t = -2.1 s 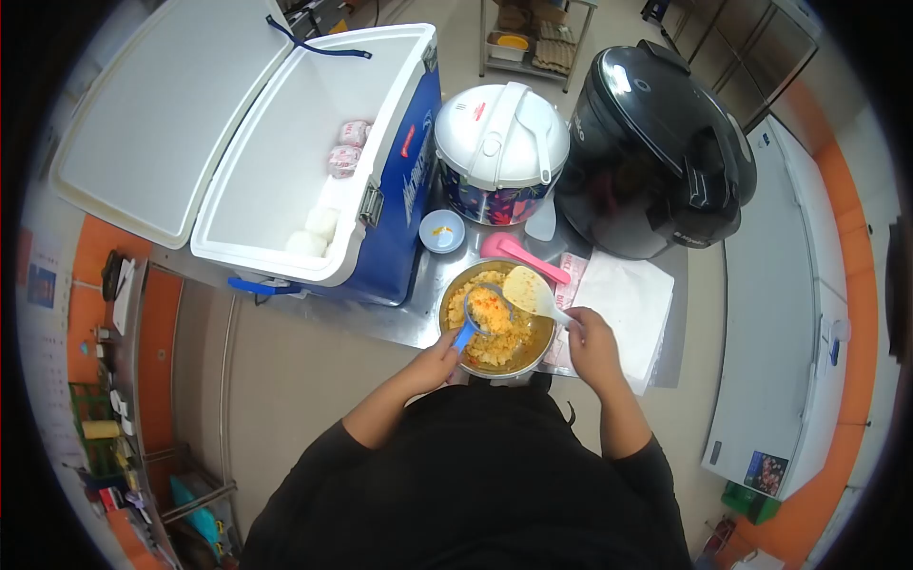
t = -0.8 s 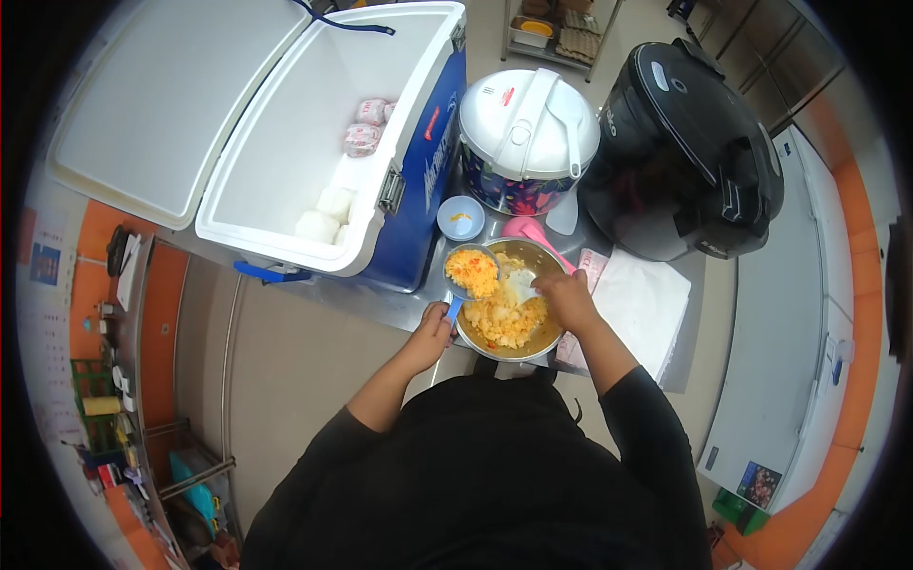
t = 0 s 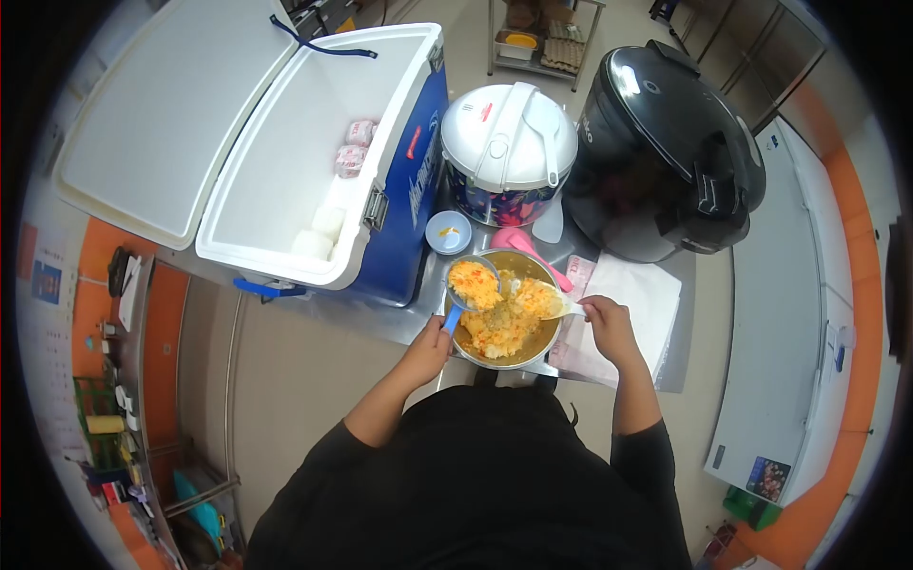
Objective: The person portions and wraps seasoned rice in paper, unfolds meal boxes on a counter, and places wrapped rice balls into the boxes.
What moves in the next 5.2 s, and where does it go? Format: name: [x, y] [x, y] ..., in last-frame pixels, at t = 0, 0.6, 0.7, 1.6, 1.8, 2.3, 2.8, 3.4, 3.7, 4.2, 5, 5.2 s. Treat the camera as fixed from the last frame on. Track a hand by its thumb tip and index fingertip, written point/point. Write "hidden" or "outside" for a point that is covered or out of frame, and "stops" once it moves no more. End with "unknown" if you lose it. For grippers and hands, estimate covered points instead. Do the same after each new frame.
blue plastic measuring scoop: [472, 286] [501, 308] [505, 298] [488, 316] [487, 318] [441, 293] [619, 330] [663, 325] [636, 316] [617, 322] [499, 313] [501, 307]
white rice paddle: [546, 301] [516, 304] [540, 300] [509, 314] [510, 308] [545, 315] stops
left hand: [445, 325]/[449, 319] [483, 337]/[486, 339] [477, 334]/[483, 335] [464, 343]/[473, 342] [464, 344]/[471, 345] [427, 337]/[436, 333] [591, 352]/[593, 355] [613, 377]/[620, 354] [592, 383]/[610, 353] [591, 379]/[610, 357] [611, 373]/[620, 360] [613, 365]/[617, 351]
right hand: [582, 305]/[577, 305] [546, 347]/[546, 329] [560, 339]/[561, 325] [541, 325]/[543, 332] [544, 321]/[544, 328] [584, 324]/[585, 315] [648, 331]/[632, 311] [688, 318]/[678, 309] [665, 309]/[656, 301] [624, 334]/[629, 309] [525, 313]/[510, 286] [531, 316]/[523, 288]

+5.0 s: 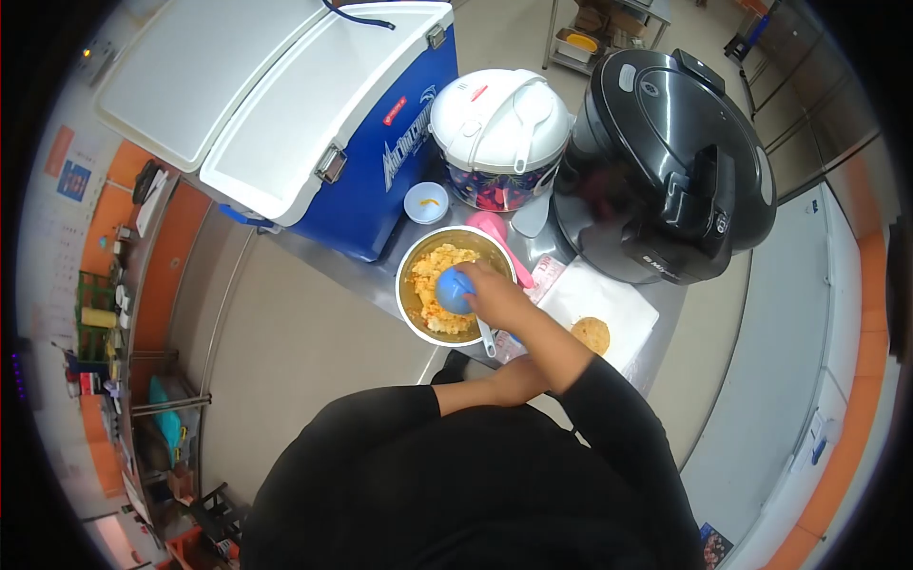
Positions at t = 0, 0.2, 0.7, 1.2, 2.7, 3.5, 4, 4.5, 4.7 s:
blue plastic measuring scoop: [454, 291] [455, 284] [471, 281] stops
rice ball in white paper wrapper: [589, 335] [589, 335] [599, 343] [601, 347] [592, 353] [590, 345] [592, 342] [587, 358] [582, 361]
left hand: [547, 383]/[562, 372] [549, 375]/[559, 362] [561, 357]/[571, 349] [535, 352]/[552, 343] [585, 391]/[603, 363] [593, 384]/[602, 355] [593, 384]/[602, 355] [587, 384]/[593, 355] [567, 359]/[561, 330]
right hand: [467, 294]/[459, 264] [469, 298]/[469, 268] [592, 414]/[611, 385] [581, 418]/[596, 390] [620, 332]/[630, 314] [582, 319]/[594, 301] [608, 330]/[609, 321] [602, 365]/[603, 346] [601, 369]/[601, 350]

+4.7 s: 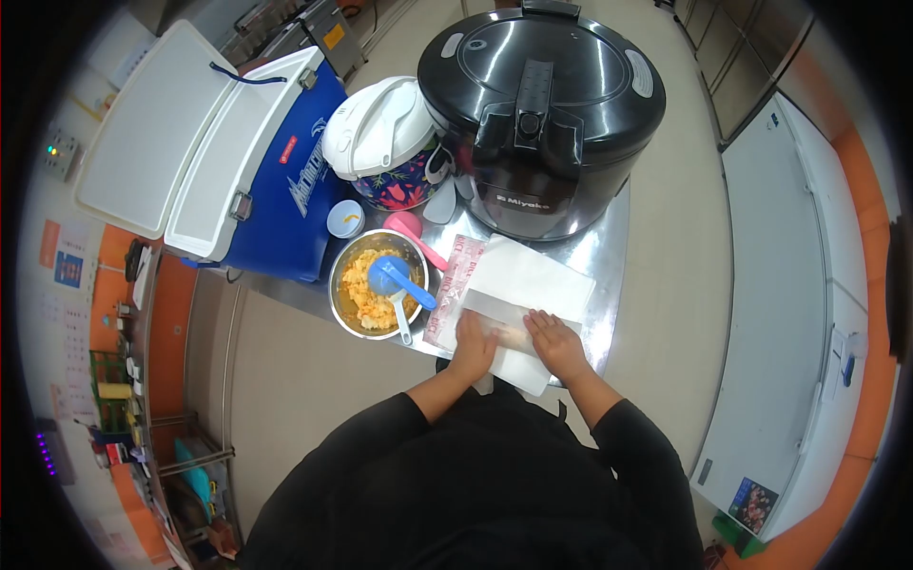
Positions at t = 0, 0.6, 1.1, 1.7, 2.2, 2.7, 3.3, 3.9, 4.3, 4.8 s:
rice ball in white paper wrapper: [511, 328] [515, 331] [515, 328] [522, 316] [516, 322] [507, 308] [504, 311] [502, 316] [481, 262] [439, 230]
left hand: [499, 330]/[484, 303] [493, 342]/[498, 326] [482, 332]/[489, 324] [489, 292]/[493, 281] [481, 323]/[485, 315] [485, 335]/[489, 316] [482, 339]/[485, 316] [498, 313]/[492, 307] [428, 299]/[407, 268] [371, 314]/[360, 314]
right hand: [537, 333]/[529, 313] [538, 350]/[538, 332] [542, 349]/[544, 342] [547, 320]/[555, 297] [541, 335]/[547, 332] [513, 312]/[528, 300] [493, 308]/[514, 297] [502, 298]/[508, 287] [490, 232]/[489, 241] [435, 208]/[447, 206]

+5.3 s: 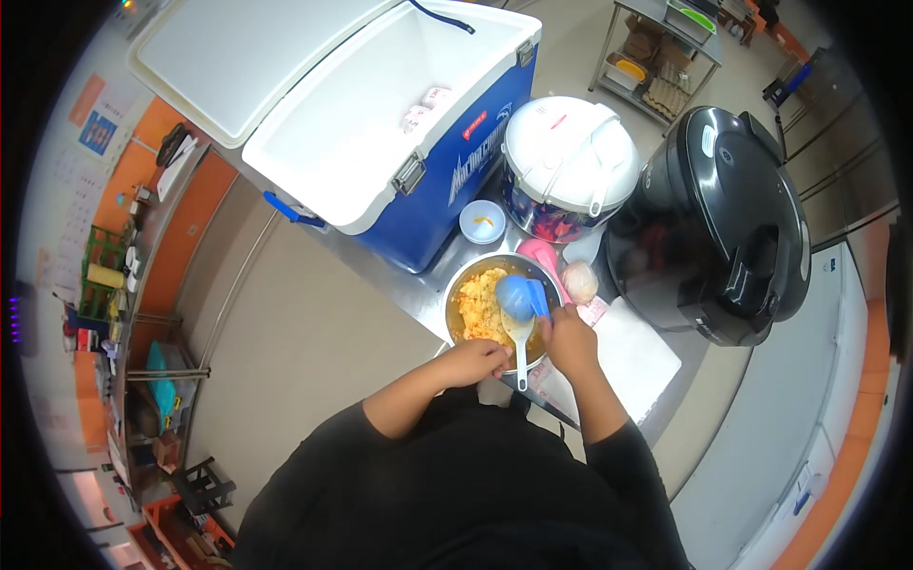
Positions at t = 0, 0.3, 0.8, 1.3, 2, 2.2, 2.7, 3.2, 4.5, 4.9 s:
blue plastic measuring scoop: [519, 298] [494, 299] [442, 276] [457, 269] [456, 278] [459, 282] [448, 274] [503, 299] [475, 270] [471, 267]
white rice paddle: [518, 331] [518, 331] [524, 313] [509, 286] [541, 331] [521, 340] [513, 328] [545, 301] [516, 298] [512, 314]
left hand: [511, 346]/[502, 357] [513, 325]/[525, 334] [435, 299]/[427, 285] [444, 296]/[439, 278] [449, 305]/[446, 294] [451, 309]/[448, 297] [442, 301]/[434, 286] [468, 316]/[464, 304] [452, 298]/[450, 279] [450, 296]/[447, 270]
right hand: [545, 315]/[554, 319] [513, 332]/[509, 337] [531, 335]/[545, 334] [516, 286]/[517, 277] [569, 332]/[563, 327] [528, 342]/[527, 336] [534, 330]/[530, 323] [569, 324]/[568, 313] [521, 296]/[525, 294] [527, 311]/[526, 308]

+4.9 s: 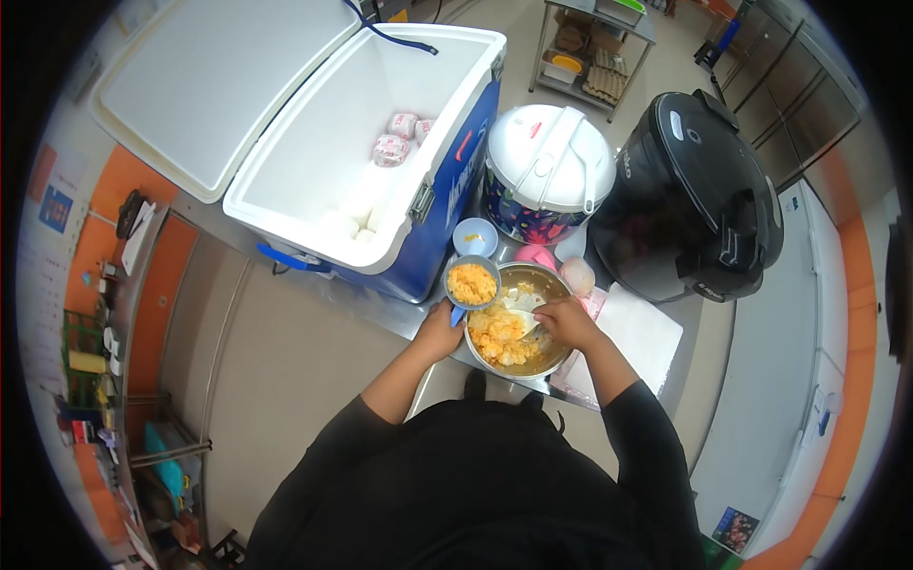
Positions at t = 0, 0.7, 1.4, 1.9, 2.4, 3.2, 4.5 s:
blue plastic measuring scoop: [471, 285] [525, 313] [517, 311] [479, 292] [477, 295] [480, 283] [485, 280]
white rice paddle: [522, 321] [551, 310] [542, 314] [565, 322] [515, 372] [521, 309] [572, 306]
steel bowl of seasoned rice: [519, 321] [519, 321] [519, 321] [519, 321] [522, 344] [522, 333] [527, 325]
left hand: [461, 317]/[452, 292] [506, 346]/[493, 332] [500, 334]/[489, 321] [464, 317]/[450, 299] [464, 323]/[457, 306] [467, 307]/[459, 288] [471, 303]/[462, 289]
right hand: [539, 314]/[536, 312] [573, 343]/[570, 319] [574, 333]/[572, 327] [600, 318]/[603, 321] [535, 363]/[541, 367] [543, 325]/[538, 313] [593, 306]/[595, 308]

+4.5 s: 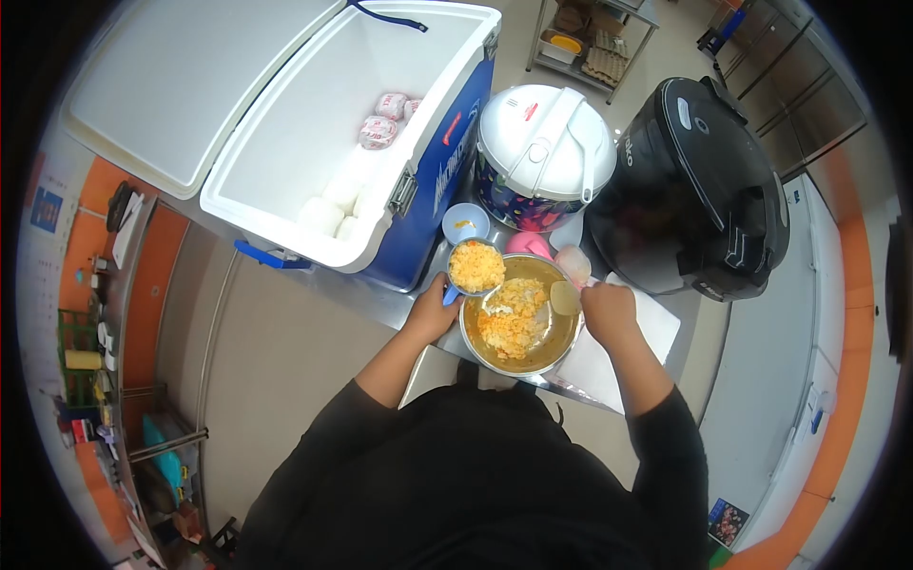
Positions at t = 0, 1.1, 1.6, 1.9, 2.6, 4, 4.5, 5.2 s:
blue plastic measuring scoop: [475, 269] [478, 264] [479, 265] [478, 266] [524, 318] [508, 315] [513, 318] [506, 294]
white rice paddle: [566, 299] [544, 319] [517, 327] [515, 326] [570, 308] [524, 320] [537, 305] [530, 325]
left hand: [461, 294]/[451, 279] [463, 288]/[449, 271] [466, 293]/[451, 271] [467, 293]/[451, 276] [503, 338]/[484, 325] [496, 338]/[485, 322] [497, 339]/[486, 317] [488, 327]/[475, 308]
right hand: [588, 299]/[590, 302] [566, 309]/[563, 307] [535, 324]/[527, 318] [538, 324]/[531, 316] [601, 343]/[596, 320] [551, 338]/[551, 346] [567, 322]/[564, 332] [557, 341]/[559, 349]

